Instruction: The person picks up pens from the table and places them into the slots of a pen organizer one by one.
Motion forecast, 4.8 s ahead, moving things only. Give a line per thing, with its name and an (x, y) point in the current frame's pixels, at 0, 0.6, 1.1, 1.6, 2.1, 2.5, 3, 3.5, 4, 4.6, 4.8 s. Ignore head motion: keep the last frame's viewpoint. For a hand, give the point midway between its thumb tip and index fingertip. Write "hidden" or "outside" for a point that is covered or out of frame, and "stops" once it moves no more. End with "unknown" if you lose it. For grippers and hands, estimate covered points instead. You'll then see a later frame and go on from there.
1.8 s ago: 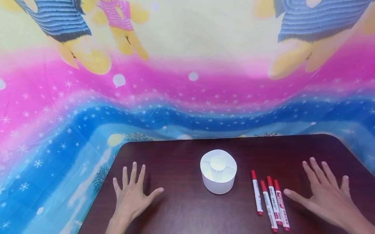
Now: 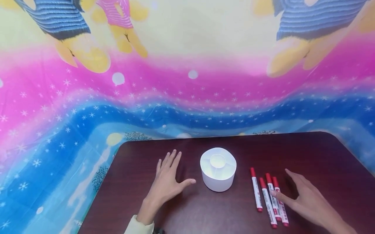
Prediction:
white marker with red cap: (281, 202) (281, 202) (281, 202) (281, 202) (280, 199) (281, 200) (275, 184) (263, 171) (256, 160) (250, 152) (248, 150)
left hand: (189, 166) (200, 165) (203, 161) (206, 164) (210, 166) stops
right hand: (283, 179) (281, 183) (280, 185) (281, 189) (279, 191) (281, 191) (277, 176) (265, 164) (257, 154) (253, 146) (252, 144)

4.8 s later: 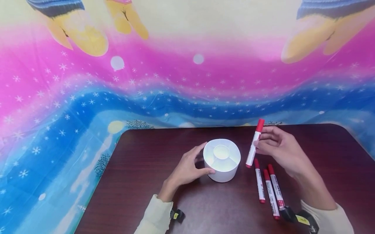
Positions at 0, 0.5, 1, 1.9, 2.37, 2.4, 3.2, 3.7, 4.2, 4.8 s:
white marker with red cap: (255, 144) (251, 140) (248, 137) (244, 140) (243, 141) (243, 141) (239, 145) (237, 146) (233, 151) (226, 144)
right hand: (259, 137) (255, 133) (252, 133) (247, 135) (246, 137) (246, 137) (242, 140) (240, 139) (240, 140) (259, 142)

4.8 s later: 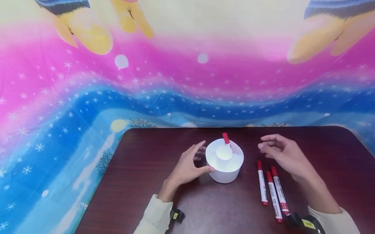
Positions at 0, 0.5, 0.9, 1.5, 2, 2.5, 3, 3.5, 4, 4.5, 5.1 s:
white marker with red cap: (229, 144) (215, 144) stops
white marker with red cap: (279, 189) (279, 189) (279, 189) (279, 189) (279, 189) (280, 190) (281, 190) (279, 182) (272, 176) (267, 170) (260, 165)
right hand: (262, 143) (275, 150) (282, 158) (285, 170) (285, 176) (278, 180) (279, 180) (280, 173) (273, 167) (269, 162) (262, 157)

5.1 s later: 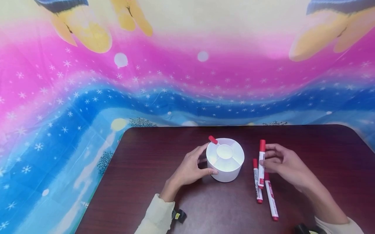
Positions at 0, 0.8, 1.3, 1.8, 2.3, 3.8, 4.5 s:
white marker with red cap: (261, 164) (255, 158) (251, 152) (249, 147) (249, 143) (245, 143) (215, 142)
right hand: (263, 156) (256, 148) (253, 142) (251, 137) (252, 134) (249, 138) (249, 137)

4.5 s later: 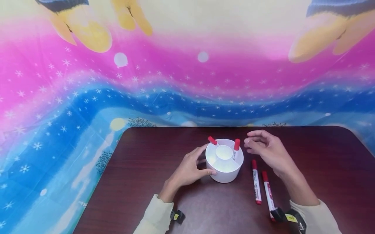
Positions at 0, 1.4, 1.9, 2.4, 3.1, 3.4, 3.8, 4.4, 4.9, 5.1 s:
white marker with red cap: (269, 195) (269, 195) (269, 195) (269, 195) (269, 195) (269, 195) (269, 196) (271, 191) (270, 186) (269, 183)
right hand: (249, 138) (274, 158) (275, 165) (275, 173) (274, 181) (272, 182) (269, 183) (270, 181) (270, 176) (269, 172)

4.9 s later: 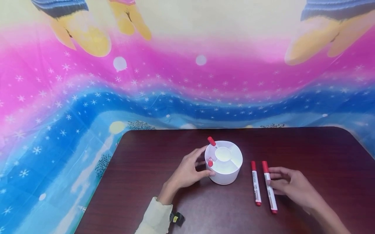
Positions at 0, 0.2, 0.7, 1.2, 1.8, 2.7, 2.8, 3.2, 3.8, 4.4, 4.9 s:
white marker with red cap: (270, 187) (268, 184) (266, 173) (262, 169) (256, 161) (251, 150) (251, 149) (249, 145) stops
right hand: (269, 177) (269, 173) (267, 163) (263, 158) (260, 151) (256, 143) (255, 142) (254, 138) (253, 137) stops

